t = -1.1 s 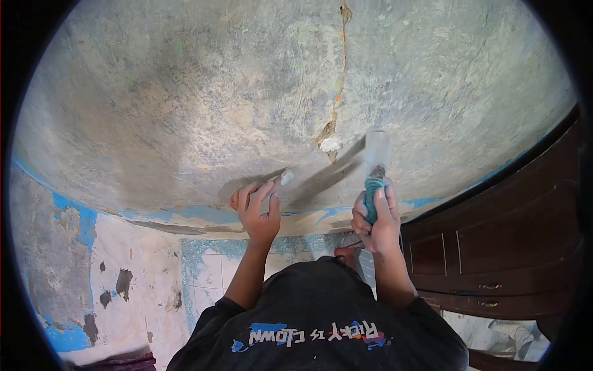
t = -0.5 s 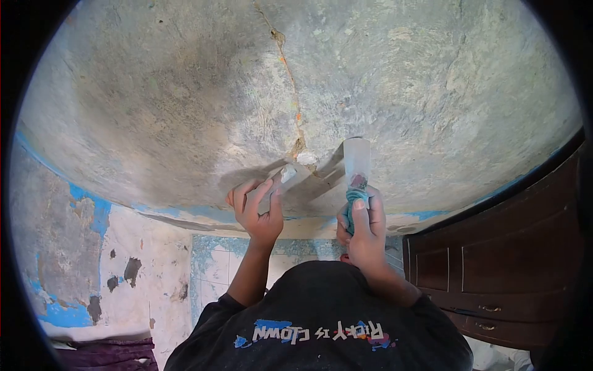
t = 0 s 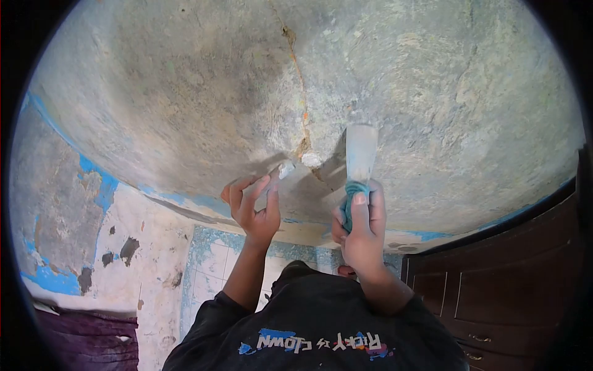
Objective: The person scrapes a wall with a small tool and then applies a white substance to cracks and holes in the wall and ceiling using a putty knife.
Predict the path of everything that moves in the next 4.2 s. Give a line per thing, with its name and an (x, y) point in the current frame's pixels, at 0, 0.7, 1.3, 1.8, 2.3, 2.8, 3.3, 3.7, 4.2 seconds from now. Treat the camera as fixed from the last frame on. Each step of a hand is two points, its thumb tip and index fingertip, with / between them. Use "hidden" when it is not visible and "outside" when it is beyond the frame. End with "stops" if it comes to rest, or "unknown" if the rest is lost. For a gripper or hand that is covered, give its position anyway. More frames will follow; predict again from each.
putty knife with teal handle: (359, 178) (306, 169) (292, 134) (275, 154) (269, 142) (271, 134) (224, 128) (211, 130) (215, 131)
rolled piece of sandpaper: (277, 174) (222, 158) (203, 158) (201, 158) (202, 158) (206, 160) (200, 162) (167, 146) (164, 139)
left hand: (269, 185)/(264, 178) (218, 167)/(210, 161) (202, 162)/(195, 158) (200, 159)/(194, 159) (201, 160)/(197, 162) (204, 162)/(199, 161) (197, 167)/(191, 162) (166, 152)/(158, 147) (164, 143)/(157, 140)
right hand: (359, 193)/(351, 182) (311, 190)/(306, 182) (289, 156)/(288, 146) (271, 173)/(272, 162) (264, 164)/(265, 149) (270, 154)/(266, 142) (219, 148)/(223, 134) (204, 148)/(209, 134) (205, 152)/(214, 137)

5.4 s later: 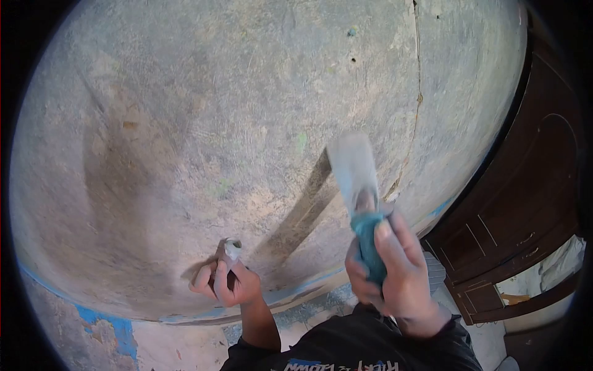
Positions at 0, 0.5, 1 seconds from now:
putty knife with teal handle: (364, 204) (369, 209) (388, 188)
right hand: (382, 219)/(358, 212) (377, 231)/(360, 214) (403, 209)/(385, 196)

